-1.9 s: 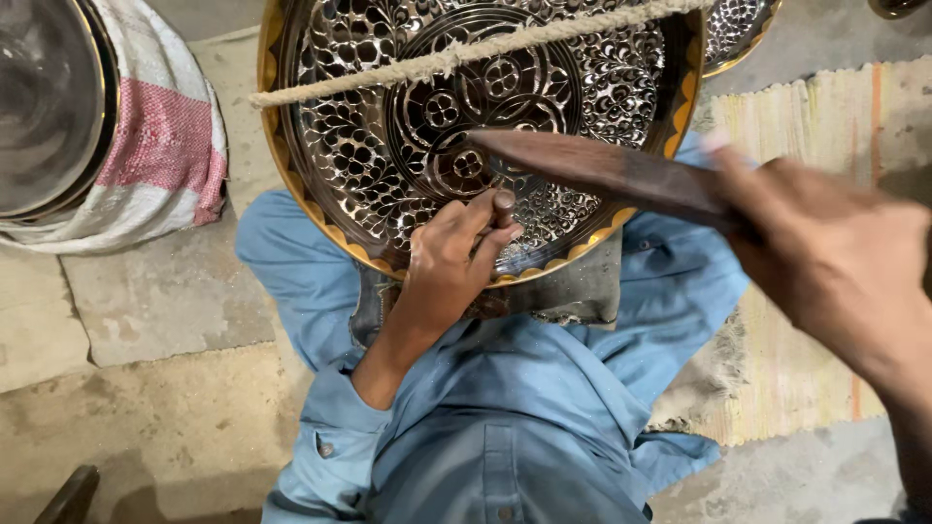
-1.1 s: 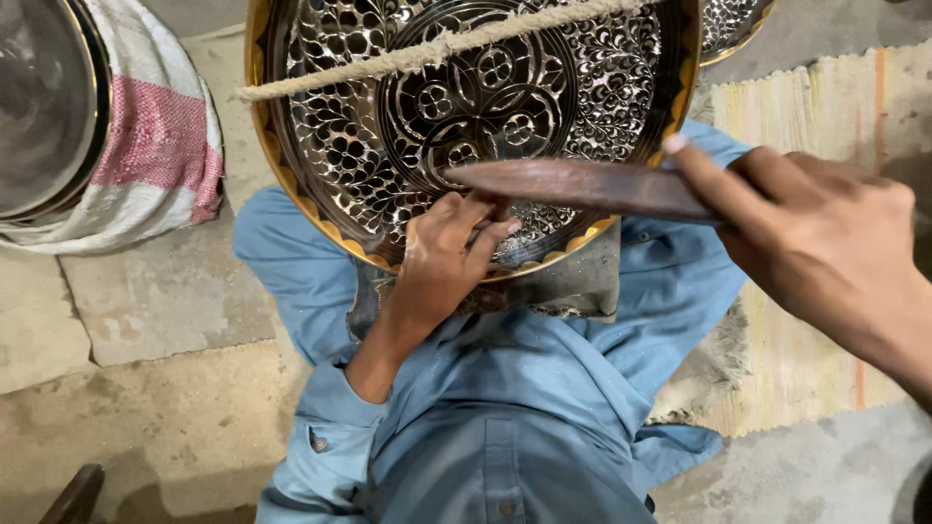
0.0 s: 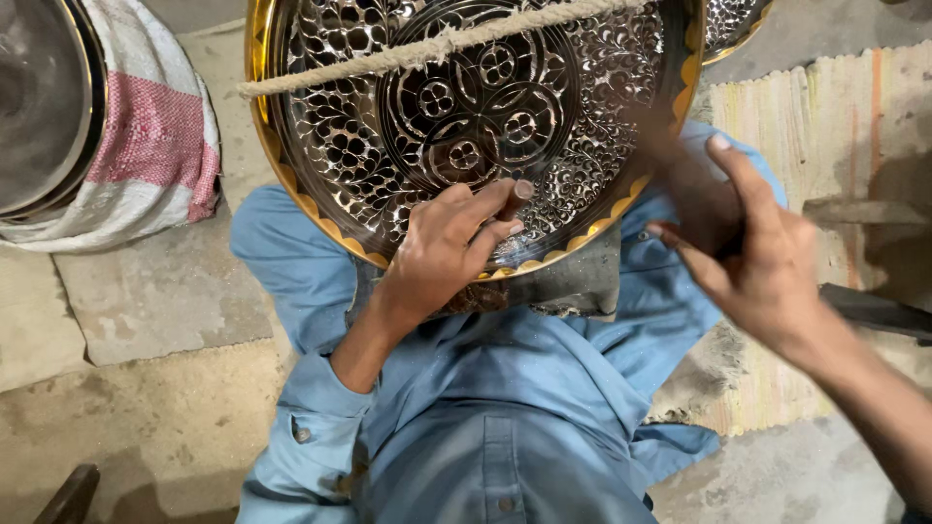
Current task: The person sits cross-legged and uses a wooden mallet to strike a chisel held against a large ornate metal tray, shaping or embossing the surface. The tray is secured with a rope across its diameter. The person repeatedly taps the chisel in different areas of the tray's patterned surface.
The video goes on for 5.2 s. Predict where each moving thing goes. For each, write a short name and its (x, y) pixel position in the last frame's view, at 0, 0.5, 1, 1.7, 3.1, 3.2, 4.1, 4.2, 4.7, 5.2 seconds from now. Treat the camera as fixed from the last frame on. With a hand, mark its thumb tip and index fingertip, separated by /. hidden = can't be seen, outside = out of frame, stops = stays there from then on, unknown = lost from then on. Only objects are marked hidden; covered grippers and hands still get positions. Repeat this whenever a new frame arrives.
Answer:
dark wooden mallet stick: (687, 178) (599, 201) (745, 111) (719, 223) (634, 272) (747, 267) (623, 287) (660, 293) (724, 306) (750, 313)
small wooden-handled chisel: (515, 201) (513, 209) (514, 199) (520, 198) (544, 224) (550, 224) (544, 233) (548, 235) (547, 239) (553, 233)
left hand: (505, 236)/(511, 215) (511, 235)/(512, 205) (504, 229)/(505, 184) (523, 228)/(529, 190) (514, 219)/(564, 217) (517, 225)/(578, 215) (521, 233)/(564, 229) (522, 238)/(569, 238) (509, 231)/(567, 233) (522, 233)/(574, 232)
right hand: (677, 243)/(700, 154) (681, 248)/(676, 176) (687, 215)/(721, 161) (639, 318)/(673, 287) (641, 319)/(686, 269) (646, 320)/(711, 278) (635, 327)/(677, 310) (635, 330)/(672, 307) (638, 332)/(674, 309) (668, 324)/(732, 319)

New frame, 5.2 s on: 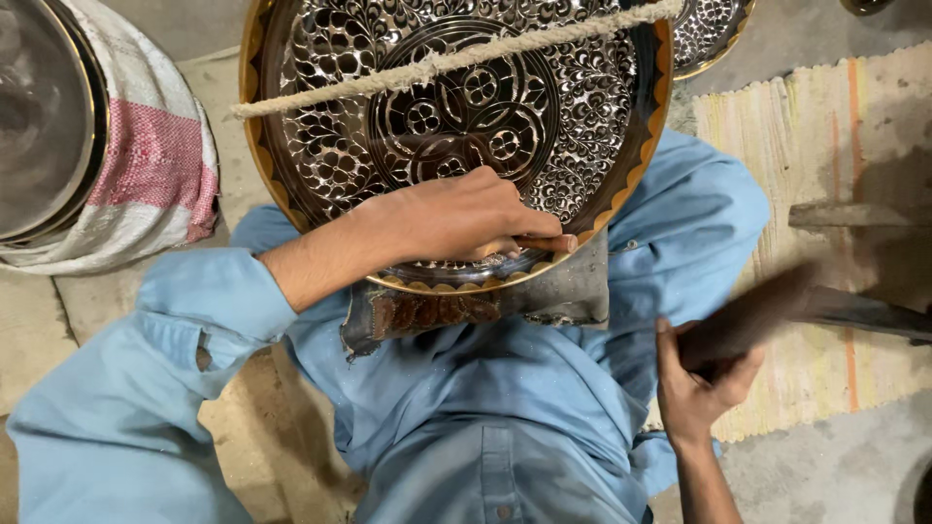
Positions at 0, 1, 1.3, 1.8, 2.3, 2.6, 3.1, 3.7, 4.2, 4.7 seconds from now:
dark wooden mallet stick: (746, 317) (772, 155) (626, 174) (676, 114) (565, 181) (561, 187) (608, 160) (588, 148) (564, 148) (537, 182)
small wooden-handled chisel: (548, 243) (489, 201) (496, 202) (492, 205) (486, 211) stops
left hand: (516, 244)/(567, 242) (504, 224)/(501, 185) (503, 224)/(502, 189) (498, 226)/(492, 194) (497, 229)/(496, 221) (498, 223)/(490, 206) (494, 222)/(486, 205) (491, 220)/(480, 191) (491, 220)/(483, 193) (497, 220)/(490, 208)
right hand: (666, 331)/(729, 324) (678, 316)/(743, 253) (673, 274)/(717, 191) (681, 227)/(705, 162) (705, 226)/(670, 168) (677, 228)/(682, 166) (674, 223)/(690, 151) (655, 216)/(650, 127) (666, 219)/(653, 146) (659, 214)/(627, 141)

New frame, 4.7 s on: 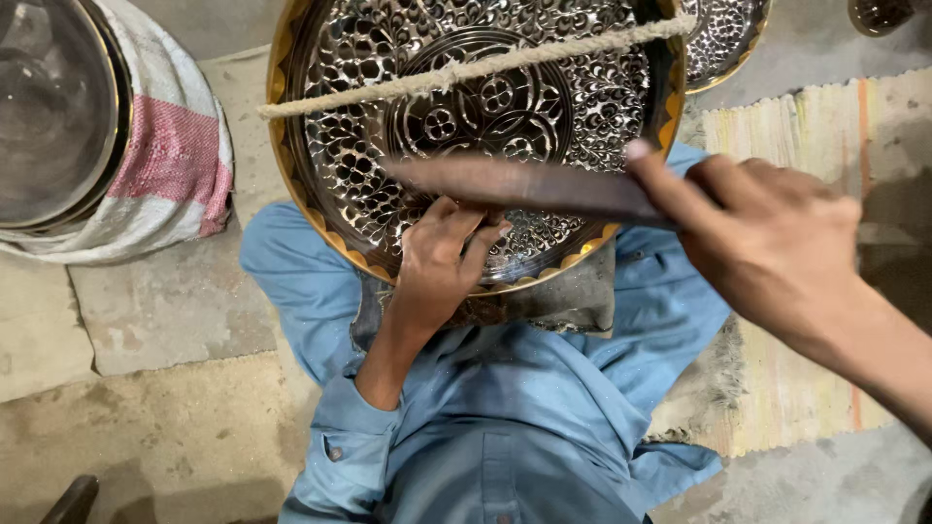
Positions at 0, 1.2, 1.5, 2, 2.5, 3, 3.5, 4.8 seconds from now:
dark wooden mallet stick: (546, 189) (677, 267) (713, 294) (653, 271) (626, 267) (721, 291) (805, 271) (650, 270)
small wooden-handled chisel: (492, 218) (562, 249) (561, 249) (562, 243) (554, 243) stops
left hand: (504, 226)/(499, 214) (526, 266)/(584, 240) (527, 271)/(586, 248) (524, 262)/(570, 238) (533, 262)/(574, 231) (526, 253)/(576, 235) stops
right hand: (666, 226)/(637, 152) (643, 325)/(694, 303) (635, 328)/(700, 307) (644, 327)/(695, 294) (657, 314)/(697, 293) (655, 317)/(707, 290) (651, 309)/(697, 300) (644, 316)/(704, 282)

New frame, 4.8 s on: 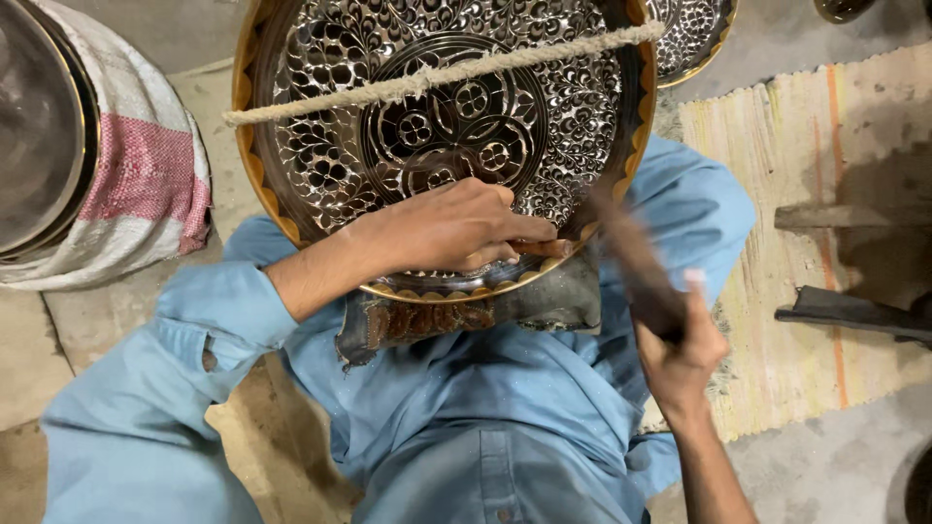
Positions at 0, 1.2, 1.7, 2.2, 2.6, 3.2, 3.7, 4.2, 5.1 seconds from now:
dark wooden mallet stick: (636, 262) (640, 183) (513, 187) (486, 197) (492, 199) (527, 187) (523, 191) (536, 144) (537, 147)
small wooden-handled chisel: (542, 247) (459, 229) (455, 232) (455, 238) (456, 235) (460, 233) (464, 234) (459, 232) (455, 220)
left hand: (514, 260)/(558, 231) (474, 252)/(462, 211) (473, 250)/(458, 219) (473, 251)/(461, 234) (475, 253)/(459, 228) (473, 256)/(459, 215) (473, 255)/(463, 220) (476, 250)/(461, 215) (460, 244)/(453, 205)
right hand: (633, 308)/(690, 271) (634, 300)/(658, 231) (640, 226)/(592, 156) (607, 229)/(581, 145) (623, 221)/(570, 162) (628, 219)/(587, 161) (633, 226)/(597, 147) (661, 195)/(649, 108) (598, 229)/(578, 158)

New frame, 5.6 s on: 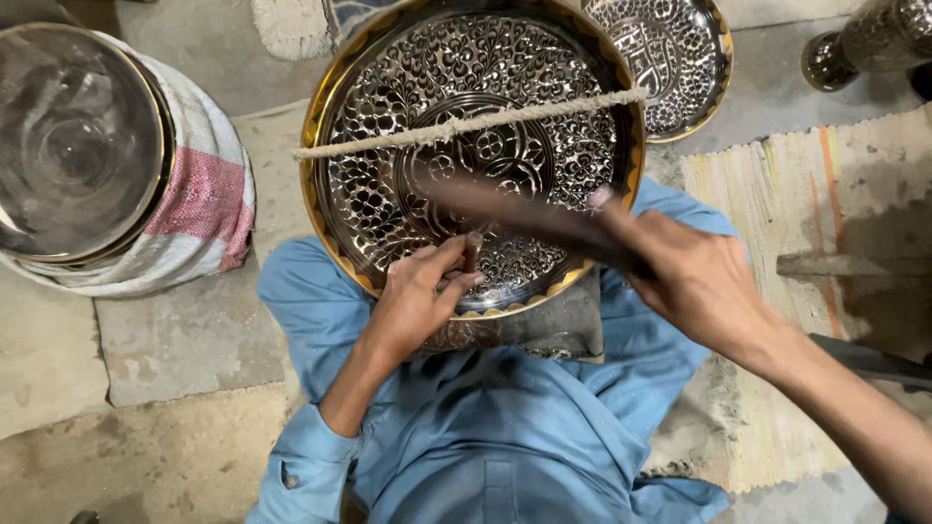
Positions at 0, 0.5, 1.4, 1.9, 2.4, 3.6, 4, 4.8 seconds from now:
dark wooden mallet stick: (532, 221) (576, 153) (531, 237) (556, 167) (547, 204) (587, 251) (574, 251) (571, 245)
small wooden-handled chisel: (472, 253) (475, 253) (477, 261) (470, 252) (475, 254) (482, 256) (492, 260) (490, 259)
left hand: (474, 276)/(472, 237) (476, 277)/(472, 237) (480, 277)/(477, 252) (477, 272)/(471, 238) (478, 274)/(474, 236) (482, 287)/(491, 238) (483, 289)/(501, 242) (485, 287)/(500, 245)
right hand: (615, 274)/(607, 191) (622, 280)/(617, 200) (622, 282)/(603, 212) (633, 248)/(648, 167) (637, 255)/(645, 166) (616, 337)/(641, 270) (622, 328)/(636, 263) (617, 316)/(640, 241)

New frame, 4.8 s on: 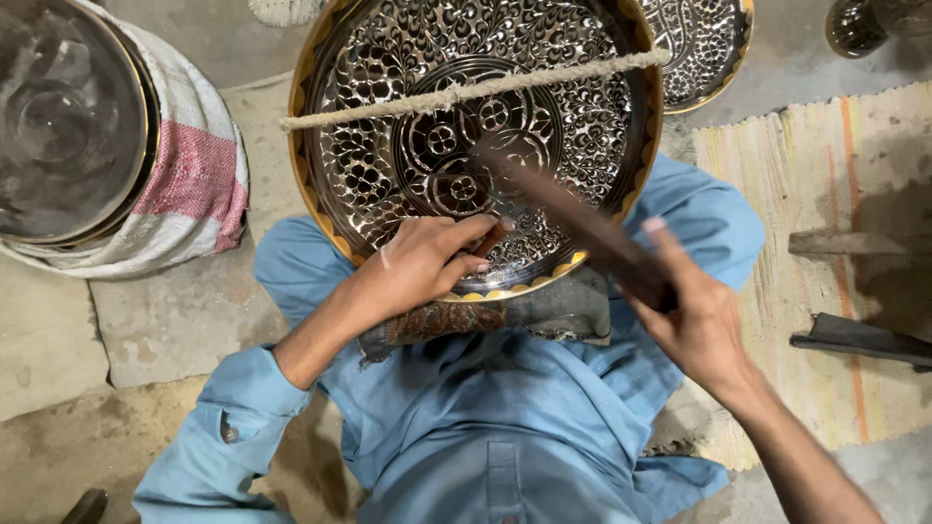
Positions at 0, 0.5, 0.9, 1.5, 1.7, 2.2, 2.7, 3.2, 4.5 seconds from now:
dark wooden mallet stick: (575, 223) (644, 178) (645, 188) (548, 234) (584, 218) (543, 233) (607, 224) (681, 187) (574, 225)
right hand: (622, 295)/(647, 219) (623, 297)/(655, 226) (626, 295)/(658, 226) (630, 301)/(640, 233) (635, 301)/(648, 236) (616, 295)/(645, 230) (618, 291)/(657, 228) (630, 302)/(665, 240) (640, 300)/(651, 237)

